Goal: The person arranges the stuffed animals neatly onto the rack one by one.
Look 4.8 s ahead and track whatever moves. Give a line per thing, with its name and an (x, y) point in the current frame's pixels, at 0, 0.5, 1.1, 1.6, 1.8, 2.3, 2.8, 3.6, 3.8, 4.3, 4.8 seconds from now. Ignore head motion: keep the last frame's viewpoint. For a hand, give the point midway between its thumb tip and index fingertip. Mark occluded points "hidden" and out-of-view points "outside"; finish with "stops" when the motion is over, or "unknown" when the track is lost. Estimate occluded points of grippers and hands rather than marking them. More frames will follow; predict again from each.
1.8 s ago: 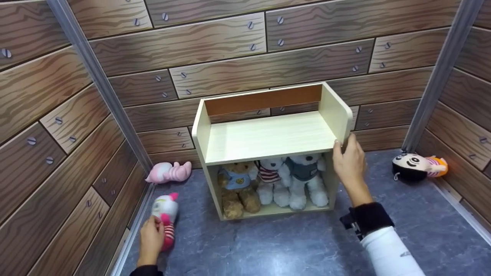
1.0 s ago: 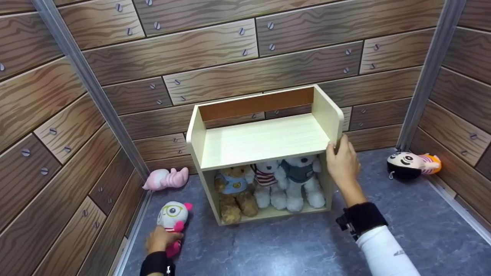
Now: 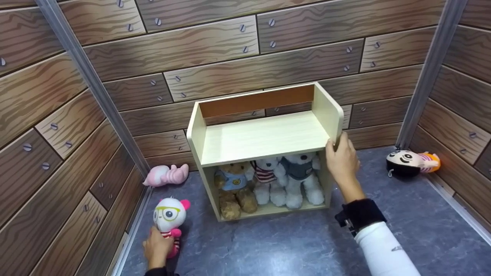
white and pink panda plush with yellow glasses: (169, 222) (165, 215) (210, 158) (225, 110) (222, 106) stops
left hand: (174, 234) (175, 225) (221, 169) (233, 124) (231, 121) (230, 123) (227, 120) (228, 121) (227, 121) (227, 120) (223, 123)

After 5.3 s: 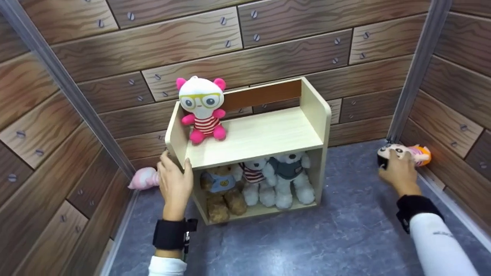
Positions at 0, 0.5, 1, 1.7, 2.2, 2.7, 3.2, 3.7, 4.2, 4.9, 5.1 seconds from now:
Shin-chan boy doll with orange shorts: (404, 155) (402, 154) (407, 162) (401, 169) (397, 176) (397, 184) (392, 184) (367, 167) (290, 127) (248, 100) (246, 100)
right hand: (386, 165) (394, 165) (399, 165) (400, 166) (397, 175) (399, 184) (398, 181) (377, 165) (306, 127) (263, 100) (261, 98)

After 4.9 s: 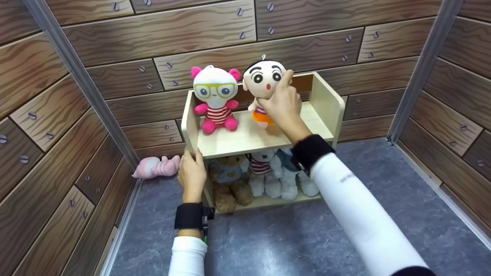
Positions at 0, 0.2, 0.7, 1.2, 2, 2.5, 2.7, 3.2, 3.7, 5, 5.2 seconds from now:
left hand: (204, 152) (205, 152) (205, 152) (203, 151) (204, 151) (205, 152) (205, 152) (205, 153) (204, 152) (187, 168) (187, 171)
right hand: (278, 92) (275, 91) (274, 93) (272, 93) (269, 92) (271, 94) (278, 96) (319, 96) (344, 121) (340, 133) (339, 133)

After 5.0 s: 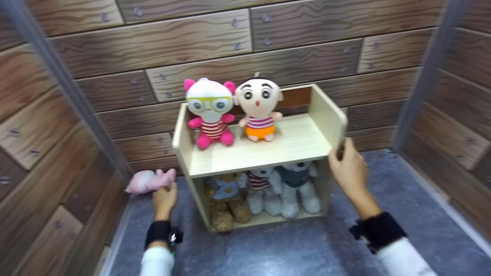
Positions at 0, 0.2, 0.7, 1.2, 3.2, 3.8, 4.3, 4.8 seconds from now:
light pink hippo plush: (151, 181) (151, 181) (151, 181) (150, 181) (174, 225) (169, 237) (197, 239) (287, 163)
left hand: (181, 184) (181, 186) (185, 192) (182, 189) (184, 228) (175, 240) (203, 243) (284, 168)

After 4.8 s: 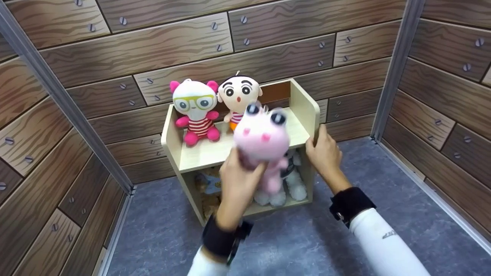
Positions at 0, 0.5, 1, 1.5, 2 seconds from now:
light pink hippo plush: (263, 150) (283, 100) (283, 93) (278, 89) hidden
left hand: (264, 156) (284, 113) (284, 106) (280, 103) unknown

